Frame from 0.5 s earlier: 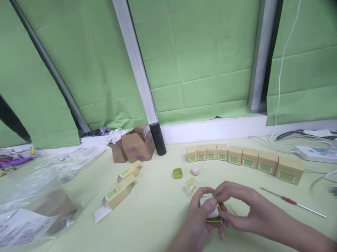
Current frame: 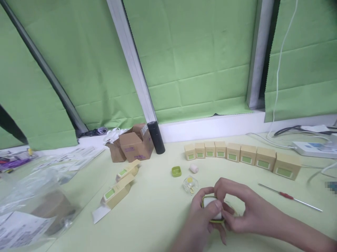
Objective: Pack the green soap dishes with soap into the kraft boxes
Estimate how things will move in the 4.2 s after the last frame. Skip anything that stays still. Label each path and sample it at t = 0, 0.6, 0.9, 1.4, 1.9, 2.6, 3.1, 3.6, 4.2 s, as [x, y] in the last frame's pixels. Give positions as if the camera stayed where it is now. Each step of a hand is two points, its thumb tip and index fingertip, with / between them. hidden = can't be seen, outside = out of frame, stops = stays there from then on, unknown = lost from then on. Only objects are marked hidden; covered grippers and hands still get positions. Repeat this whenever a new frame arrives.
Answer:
white soap: [212, 208] [211, 201] [215, 197] [236, 211] [234, 179] hidden hidden hidden hidden
green soap dish: [214, 214] [209, 205] [213, 200] [228, 205] [242, 174] [242, 213] hidden hidden [246, 194]
clear soap dish cover with yellow sticker: [230, 219] [230, 219] [230, 219] [230, 219] [225, 206] [234, 223] hidden hidden [252, 213]
open kraft box with green label: [118, 192] [118, 192] [118, 192] [118, 192] [118, 192] [118, 192] [118, 192] [167, 192] [221, 205]
left hand: [220, 200]/[216, 191] [204, 189]/[206, 189] [202, 185]/[203, 185] [238, 230]/[215, 192] [234, 214]/[220, 193] [246, 241]/[228, 211] [158, 189]/[152, 174] [160, 212]/[155, 189] [226, 234]/[212, 199]
right hand: [228, 211]/[225, 212] [219, 204]/[208, 191] [219, 193]/[213, 185] [240, 224]/[224, 201] [239, 179]/[240, 169] [253, 226]/[228, 208] unknown

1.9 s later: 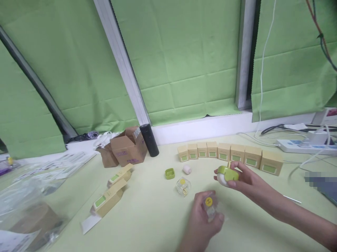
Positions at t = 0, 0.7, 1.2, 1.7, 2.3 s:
green soap dish: [229, 174] [230, 212] hidden hidden [233, 193]
clear soap dish cover with yellow sticker: [211, 207] [220, 223] hidden hidden [232, 212]
open kraft box with green label: [108, 198] [108, 198] [108, 198] [158, 196] [211, 206]
left hand: [223, 213]/[211, 194] [235, 239]/[218, 211] [149, 194]/[144, 179] [152, 218]/[147, 195] [216, 234]/[203, 200]
right hand: [226, 179]/[227, 169] [240, 223]/[217, 208] unknown

